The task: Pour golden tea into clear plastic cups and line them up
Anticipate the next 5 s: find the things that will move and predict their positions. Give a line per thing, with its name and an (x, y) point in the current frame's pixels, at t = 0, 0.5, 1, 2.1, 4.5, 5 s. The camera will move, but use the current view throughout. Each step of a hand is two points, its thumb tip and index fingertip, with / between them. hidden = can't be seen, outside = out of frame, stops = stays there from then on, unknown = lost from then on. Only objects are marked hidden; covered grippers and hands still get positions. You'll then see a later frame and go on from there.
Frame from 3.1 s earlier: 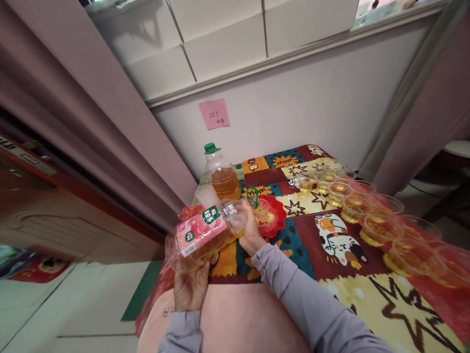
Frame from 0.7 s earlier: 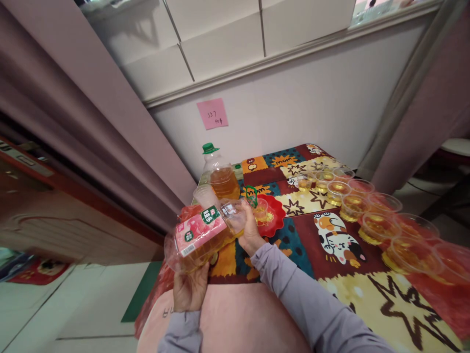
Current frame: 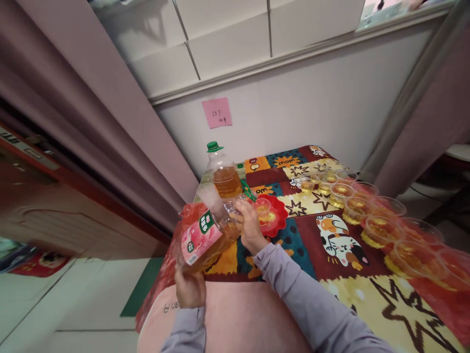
pink-labelled plastic tea bottle: (211, 233) (202, 239) (196, 244) stops
clear plastic cup: (264, 210) (264, 210) (264, 210) (260, 210) (306, 177) (300, 175)
left hand: (178, 257)/(185, 241) (209, 267)/(174, 245) (207, 267)/(177, 250) (203, 262)/(175, 242) (201, 262)/(175, 243) (199, 262)/(174, 245)
right hand: (235, 202)/(236, 202) (208, 225)/(214, 209) (198, 245)/(207, 209) (256, 210)/(260, 197) (303, 181)/(300, 183) (300, 176)/(298, 180)

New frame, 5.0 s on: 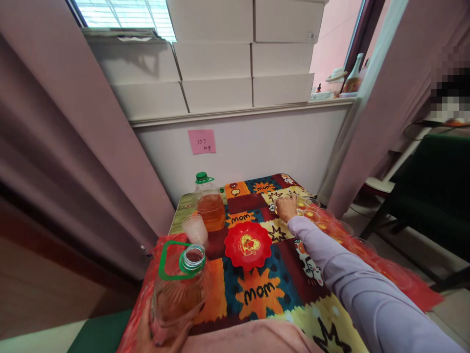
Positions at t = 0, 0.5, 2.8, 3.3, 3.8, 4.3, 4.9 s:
pink-labelled plastic tea bottle: (178, 291) hidden (191, 290) (190, 287) (189, 288) stops
clear plastic cup: hidden hidden (197, 231) (249, 239) (250, 242) stops
right hand: (280, 204)/(277, 207) (287, 206)/(292, 202) (195, 227)/(197, 227) (254, 235)/(252, 237) (253, 242)/(249, 230) (250, 242)/(251, 225) (257, 272)/(252, 267)

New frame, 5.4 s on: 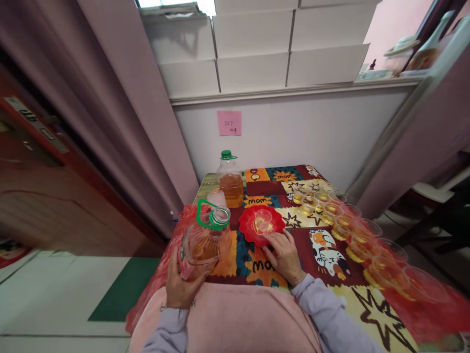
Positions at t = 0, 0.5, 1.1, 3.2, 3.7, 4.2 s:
pink-labelled plastic tea bottle: (203, 244) (206, 243) (205, 241) (212, 240) (207, 248) (201, 243)
left hand: (204, 266)/(177, 246) (208, 266)/(178, 246) (205, 265)/(177, 246) (182, 256)/(194, 248) unknown
right hand: (266, 245)/(262, 238) (261, 223)/(266, 205) (268, 216)/(282, 200) (224, 222)/(227, 212) (234, 217)/(231, 209) (238, 216)/(235, 208)

